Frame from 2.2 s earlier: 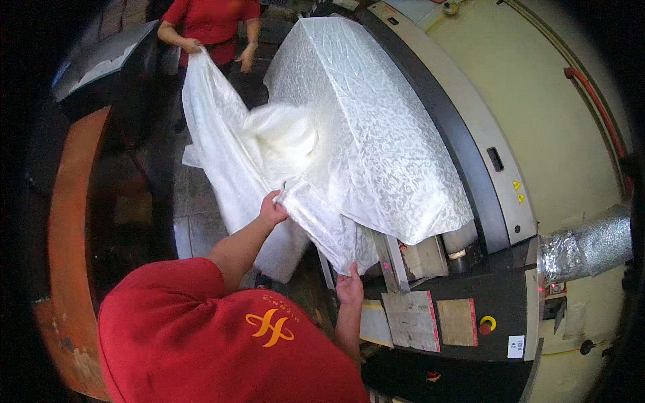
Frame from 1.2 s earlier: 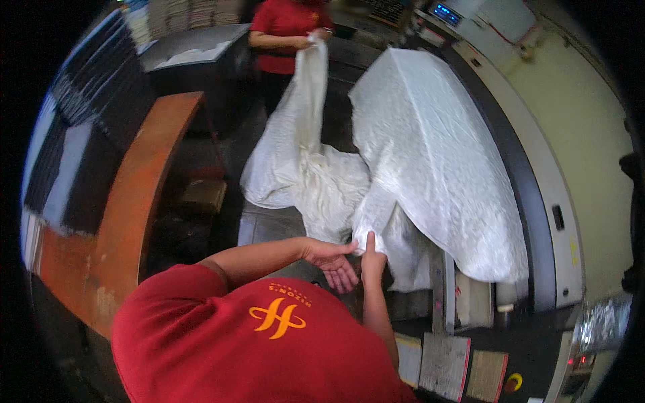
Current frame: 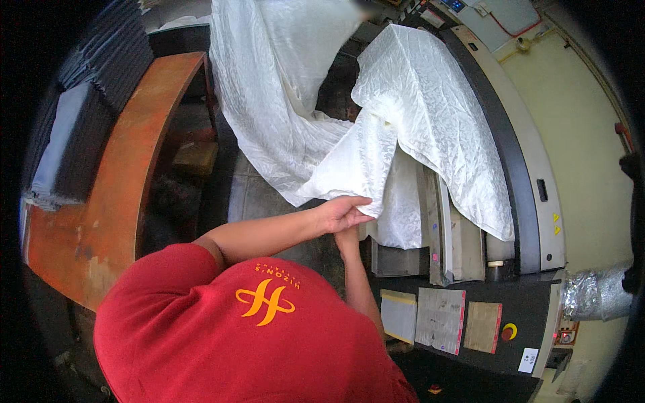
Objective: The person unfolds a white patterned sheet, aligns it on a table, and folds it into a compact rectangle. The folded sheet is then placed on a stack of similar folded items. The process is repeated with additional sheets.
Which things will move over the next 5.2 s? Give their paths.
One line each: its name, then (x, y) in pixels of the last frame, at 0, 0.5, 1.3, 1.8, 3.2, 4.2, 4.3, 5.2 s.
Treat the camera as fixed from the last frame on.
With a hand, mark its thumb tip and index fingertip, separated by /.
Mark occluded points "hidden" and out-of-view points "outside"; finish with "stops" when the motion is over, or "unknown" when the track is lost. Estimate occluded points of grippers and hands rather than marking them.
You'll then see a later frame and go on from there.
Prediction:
white patterned sheet: (388, 161) (386, 171) (373, 197) (372, 204) (308, 201) (299, 224) (299, 225) (301, 217)
left hand: (367, 198)/(370, 197) (348, 239)/(349, 259) (319, 200)/(322, 190) (317, 254)/(335, 246) (273, 235)/(274, 232) (219, 227)/(223, 228) (197, 206)/(201, 209) (222, 249)/(224, 242)
right hand: (331, 213)/(343, 198) (352, 214)/(349, 214) (365, 258)/(362, 253) (346, 260)/(336, 255) (275, 251)/(279, 247) (285, 263)/(289, 258) (284, 261)/(288, 257) (251, 248)/(257, 242)

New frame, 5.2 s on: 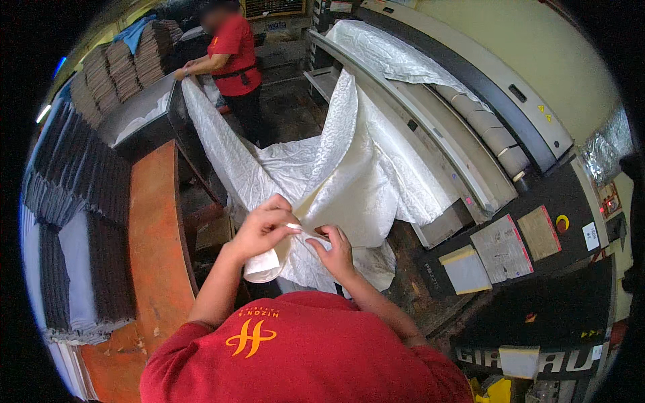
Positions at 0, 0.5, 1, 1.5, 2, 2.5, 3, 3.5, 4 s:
white patterned sheet: (363, 176) (317, 168) (344, 213) (353, 202) (364, 234) (366, 271) (361, 257) (360, 214) (356, 222)
left hand: (295, 234)/(295, 225) (110, 172)/(114, 169) (196, 210)/(202, 211) (319, 253)/(324, 253) (355, 305)/(360, 306) (305, 312)/(316, 309) (286, 319)/(286, 313) (191, 340)/(188, 336) (193, 340)/(189, 336)
right hand: (315, 240)/(320, 231) (367, 242)/(365, 232) (318, 295)/(312, 292) (341, 298)/(336, 284) (324, 326)/(324, 306) (311, 333)/(316, 318) (320, 317)/(324, 312) (368, 316)/(372, 314) (341, 327)/(346, 323)

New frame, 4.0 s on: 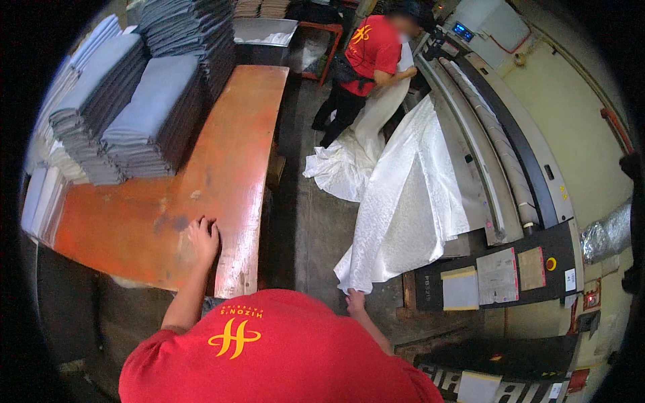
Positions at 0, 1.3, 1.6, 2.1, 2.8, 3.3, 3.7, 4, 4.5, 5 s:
white patterned sheet: (403, 201) (376, 178) (376, 180) (391, 201) (393, 243) (382, 281) (382, 313) (365, 331) (292, 276) (350, 311)
left hand: (213, 226)/(211, 221) (224, 225)/(223, 219) (230, 228)/(223, 216) (253, 253)/(242, 232) (254, 294)/(258, 292) (291, 360)/(306, 349) (297, 372)/(299, 369) (253, 378)/(256, 377) (39, 193)/(37, 159) (276, 243)/(284, 243)
right hand: (348, 288)/(352, 287) (302, 273)/(306, 267) (303, 279)/(308, 272) (318, 300)/(324, 292) (330, 320)/(337, 316) (279, 354)/(285, 348) (296, 370)/(303, 369) (316, 353)/(324, 347) (302, 329)/(304, 324) (277, 373)/(282, 367)

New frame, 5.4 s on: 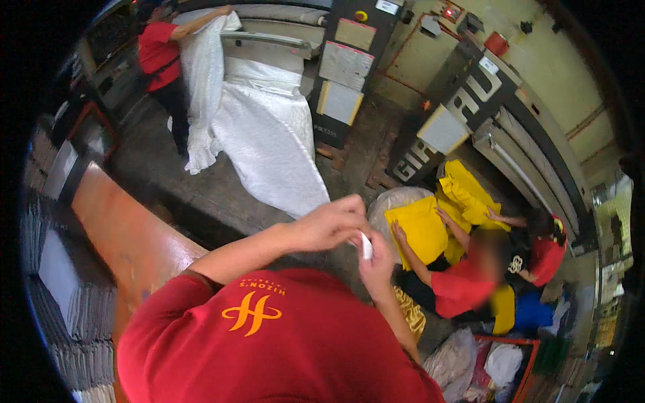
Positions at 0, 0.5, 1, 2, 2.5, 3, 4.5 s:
white patterned sheet: (272, 146) (321, 173) (272, 140) (246, 161) (235, 150) (243, 149) (292, 168)
left hand: (361, 238)/(366, 233) (339, 170)/(341, 166) (322, 195)/(320, 187) (264, 234)/(262, 228) (284, 224)/(282, 219) (301, 210)/(302, 200) (265, 190)/(261, 183)
right hand: (356, 240)/(359, 227) (481, 289)/(480, 274) (359, 240)/(354, 224) (276, 240)/(263, 243) (294, 221)/(289, 207) (328, 232)/(327, 230) (330, 254)/(326, 253)

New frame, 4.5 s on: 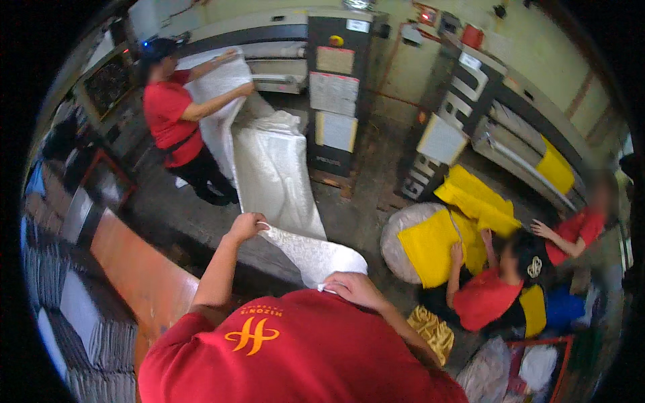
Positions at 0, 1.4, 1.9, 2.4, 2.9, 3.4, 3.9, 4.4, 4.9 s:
white patterned sheet: (287, 207) (367, 203) (322, 237) (313, 402) outside outside outside (291, 384) (315, 394)
left hand: (267, 229)/(264, 223) (285, 215)/(292, 209) (395, 255)/(397, 238) (289, 378)/(287, 368) outside outside outside outside outside/(287, 400)
right hand: (328, 287)/(326, 285) (481, 233)/(486, 223) (407, 249)/(403, 233) outside unknown

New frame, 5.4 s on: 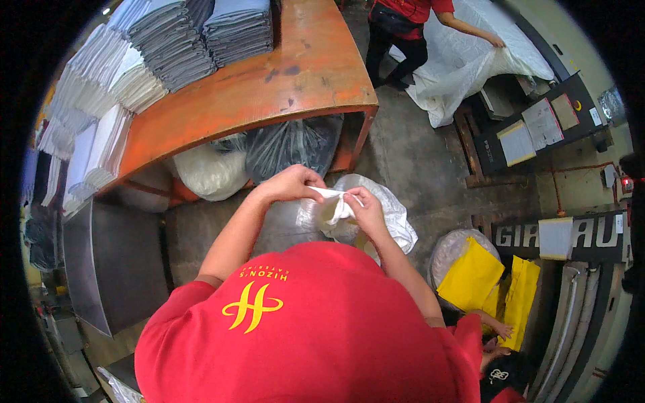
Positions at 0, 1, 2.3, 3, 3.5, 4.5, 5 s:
white patterned sheet: (358, 214) (379, 219) (242, 178) (259, 174) (191, 131) (320, 72) (281, 161)
left hand: (321, 198)/(320, 194) (345, 177)/(347, 176) unknown
right hand: (343, 197)/(343, 196) (353, 195)/(359, 182) (367, 204)/(370, 201) outside unknown

